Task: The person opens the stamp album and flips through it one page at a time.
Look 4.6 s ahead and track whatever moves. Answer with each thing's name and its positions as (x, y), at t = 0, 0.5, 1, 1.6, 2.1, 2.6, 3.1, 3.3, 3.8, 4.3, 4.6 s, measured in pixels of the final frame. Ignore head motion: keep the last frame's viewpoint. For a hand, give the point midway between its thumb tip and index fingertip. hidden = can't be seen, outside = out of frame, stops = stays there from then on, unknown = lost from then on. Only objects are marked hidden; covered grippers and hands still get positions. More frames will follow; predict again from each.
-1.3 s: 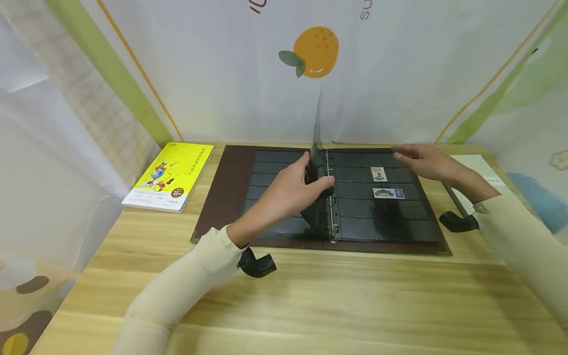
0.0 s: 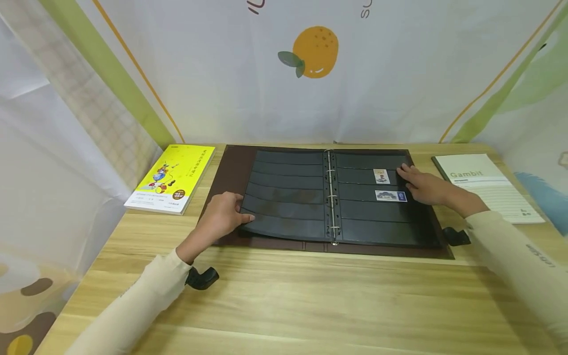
black album page with orange-white and blue-white stamps: (382, 197) (382, 197) (382, 197) (382, 197) (385, 196) (383, 192) (386, 182) (384, 178) (380, 168) (370, 163) (363, 160)
left hand: (247, 209) (250, 227) (301, 215) (308, 219) stops
right hand: (404, 177) (403, 177) (400, 162) (397, 163) (401, 153) (418, 164) (429, 169) unknown

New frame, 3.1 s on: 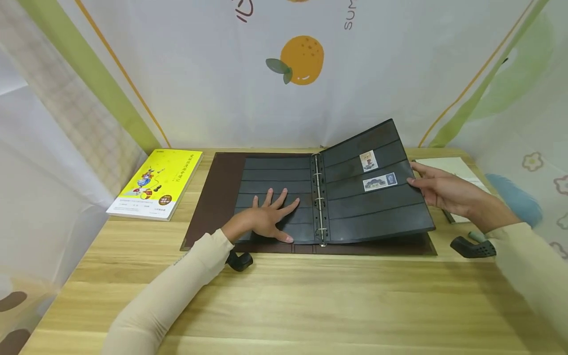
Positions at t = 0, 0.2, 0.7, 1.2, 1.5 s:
black album page with orange-white and blue-white stamps: (371, 184) (369, 181) (365, 170) (356, 166) (350, 164)

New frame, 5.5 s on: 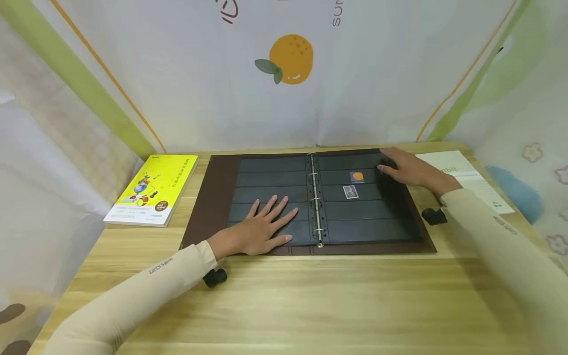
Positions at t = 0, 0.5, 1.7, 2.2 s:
black album page with purple-orange and gray stamps: (364, 197) (364, 197) (364, 193) (368, 174)
right hand: (380, 160) (380, 153) (394, 166) (397, 143)

